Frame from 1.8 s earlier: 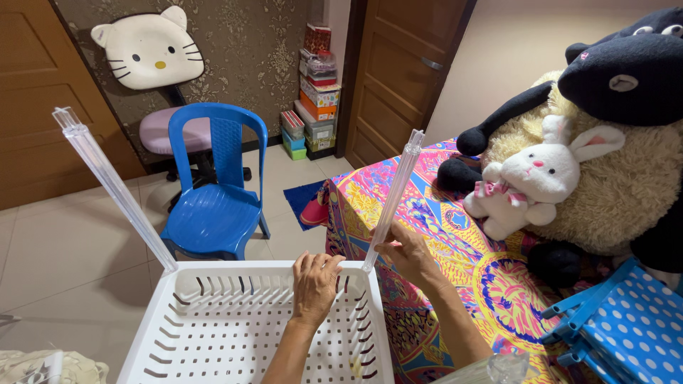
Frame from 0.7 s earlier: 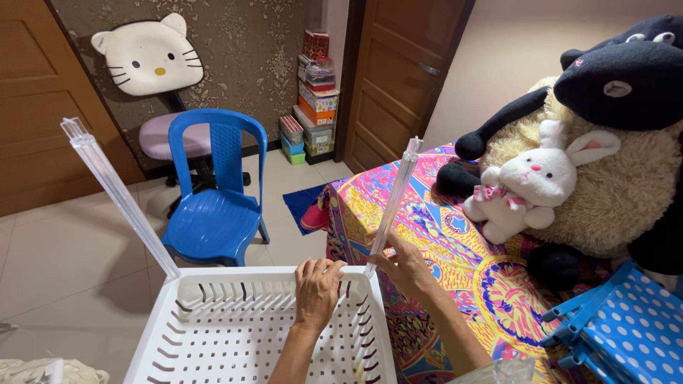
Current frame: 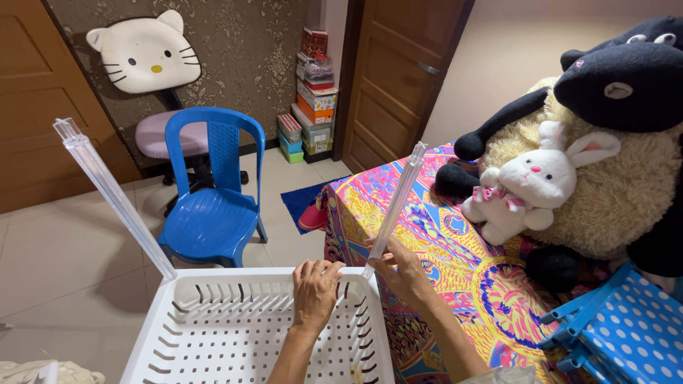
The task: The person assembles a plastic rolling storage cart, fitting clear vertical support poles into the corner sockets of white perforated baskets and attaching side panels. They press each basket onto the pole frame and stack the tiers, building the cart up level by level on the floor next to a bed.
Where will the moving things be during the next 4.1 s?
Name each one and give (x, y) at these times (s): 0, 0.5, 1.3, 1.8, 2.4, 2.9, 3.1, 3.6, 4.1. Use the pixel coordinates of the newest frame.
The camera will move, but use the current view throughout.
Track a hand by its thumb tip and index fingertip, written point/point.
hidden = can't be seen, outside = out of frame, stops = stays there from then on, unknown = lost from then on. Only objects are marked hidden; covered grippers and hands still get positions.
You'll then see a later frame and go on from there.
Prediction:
left hand: (341, 273)/(341, 264) (340, 273)/(340, 263) (340, 272)/(340, 256) (311, 298)/(315, 280) outside outside outside outside unknown
right hand: (371, 261)/(371, 245) (366, 258)/(383, 255) (367, 263)/(369, 249) (389, 265)/(389, 250) (427, 285)/(424, 287) (435, 375)/(439, 374) outside outside outside

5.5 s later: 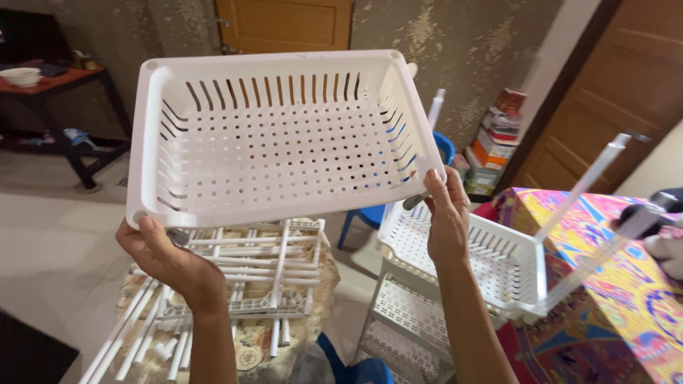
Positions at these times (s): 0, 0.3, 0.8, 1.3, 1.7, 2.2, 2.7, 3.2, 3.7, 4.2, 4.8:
white perforated basket: (283, 141) (334, 139) (452, 196) (635, 269) outside outside outside outside outside outside outside
short gray plastic leg: (414, 201) (481, 222) hidden hidden hidden outside outside outside outside outside outside
left hand: (142, 222)/(150, 214) (191, 232)/(187, 212) (294, 302)/(296, 278) (432, 338)/(426, 311) outside/(620, 363) outside outside outside outside outside outside
right hand: (434, 174)/(426, 170) (509, 193)/(498, 183) (678, 294)/(671, 274) outside outside outside outside outside outside outside outside

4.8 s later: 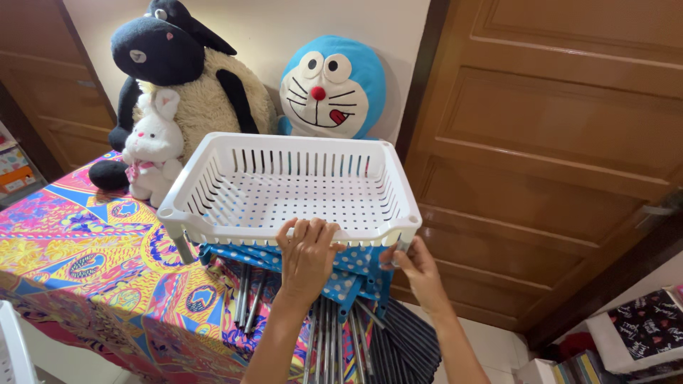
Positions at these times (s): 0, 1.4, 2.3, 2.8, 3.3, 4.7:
white perforated basket: (292, 192) (289, 199) (247, 207) (238, 209) (231, 207) (229, 206)
short gray plastic leg: (399, 251) (395, 257) (358, 251) (348, 250) (343, 252) (340, 245)
left hand: (339, 243)/(335, 231) (332, 248)/(330, 236) (292, 250)/(285, 233) (283, 250)/(275, 233) (278, 247)/(271, 231) (274, 245)/(264, 228)
right hand: (399, 251)/(394, 247) (385, 265)/(384, 250) (345, 261)/(349, 257) (341, 259)/(343, 254) (346, 254)/(340, 250) (333, 257)/(346, 255)

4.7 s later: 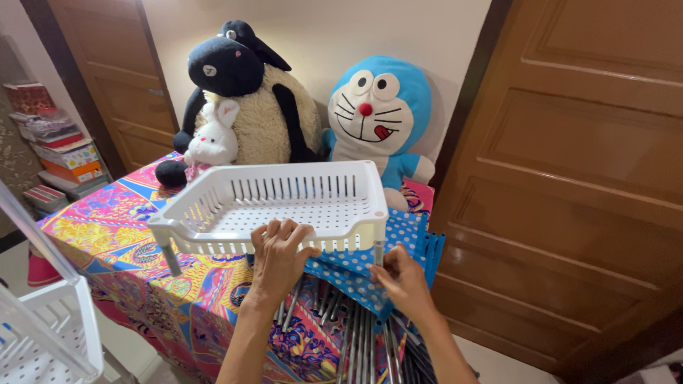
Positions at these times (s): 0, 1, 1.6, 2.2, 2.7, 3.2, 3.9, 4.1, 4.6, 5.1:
white perforated basket: (280, 209) (284, 209) (282, 208) (279, 208) (255, 197) (258, 198) (259, 208) (252, 209) (206, 217) (179, 230)
short gray plastic leg: hidden hidden hidden hidden hidden hidden hidden hidden (314, 200) (282, 216)
left hand: (319, 249)/(311, 232) (321, 248)/(313, 231) (318, 248)/(310, 230) (317, 245)/(310, 228) (304, 231)/(291, 213) (302, 237)/(293, 221) (279, 262)/(272, 249) (249, 263)/(255, 255) (282, 257)/(272, 230) (229, 272)/(225, 249)
right hand: (372, 267)/(384, 267) (377, 260)/(377, 256) (376, 260)/(380, 257) (371, 259)/(377, 257) (384, 257)/(397, 251) (373, 266)/(380, 253) (356, 215)/(340, 211) (334, 230)/(336, 214) (270, 276)/(303, 236) (284, 241)/(307, 208)

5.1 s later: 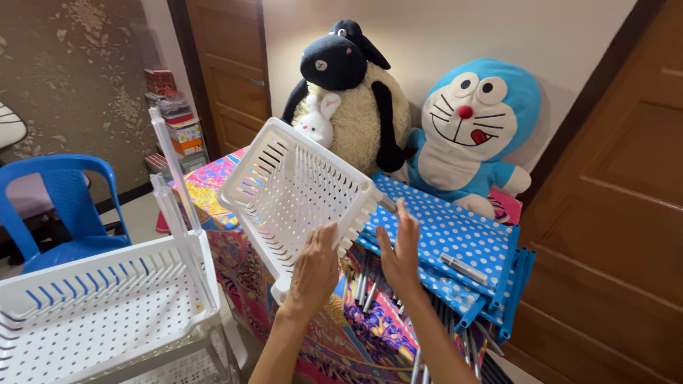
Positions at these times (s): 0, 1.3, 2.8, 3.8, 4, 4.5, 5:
white perforated basket: (299, 203) (288, 213) (271, 216) stops
short gray plastic leg: (387, 204) (322, 274) (308, 289) (310, 291) (303, 292) (309, 292) (313, 294)
left hand: (334, 246)/(333, 226) (281, 256)/(277, 251) (261, 269)/(259, 263) (269, 273)/(265, 266) (268, 275)/(264, 268) (269, 274)/(265, 266) (277, 274)/(272, 268)
right hand: (378, 228)/(404, 201) (320, 284)/(323, 274) (316, 272)/(321, 294) (318, 295)/(320, 286) (313, 288)/(312, 300) (317, 296)/(320, 288) (324, 296)/(323, 288)

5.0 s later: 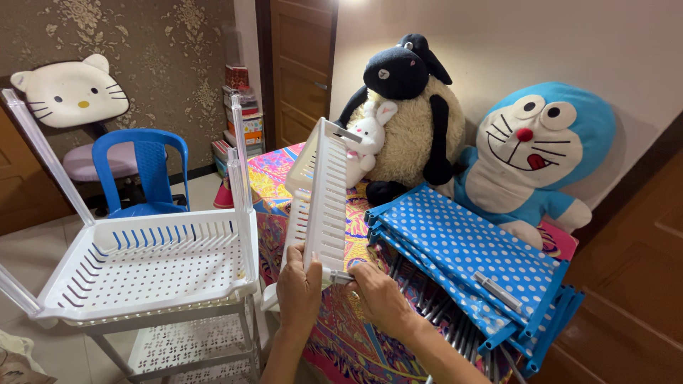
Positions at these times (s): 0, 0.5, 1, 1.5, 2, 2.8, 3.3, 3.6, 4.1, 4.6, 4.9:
white perforated basket: (319, 203) (320, 203) (319, 204) (318, 204) (316, 202) (316, 198) (334, 197) (340, 201) (322, 231) (333, 266) (319, 307)
short gray plastic leg: (343, 277) (338, 277) (338, 276) (335, 280) (341, 278) (409, 242) (444, 249) (455, 258) stops
left hand: (313, 254)/(309, 249) (309, 254)/(305, 246) (308, 252)/(304, 246) (305, 253)/(301, 247) (305, 254)/(301, 246) (303, 248)/(300, 242) (311, 251)/(312, 245) (319, 271)/(317, 263) (335, 322)/(319, 288) (351, 369)/(341, 319) (326, 272)/(318, 250)
right hand: (352, 284)/(352, 277) (342, 287)/(343, 276) (344, 282)/(345, 282) (341, 278)/(341, 292) (343, 283)/(341, 277) (415, 247)/(416, 242) (446, 248)/(451, 242) (381, 224)/(376, 215) (352, 237)/(358, 211) (341, 244)/(387, 205) (322, 304)/(365, 255)

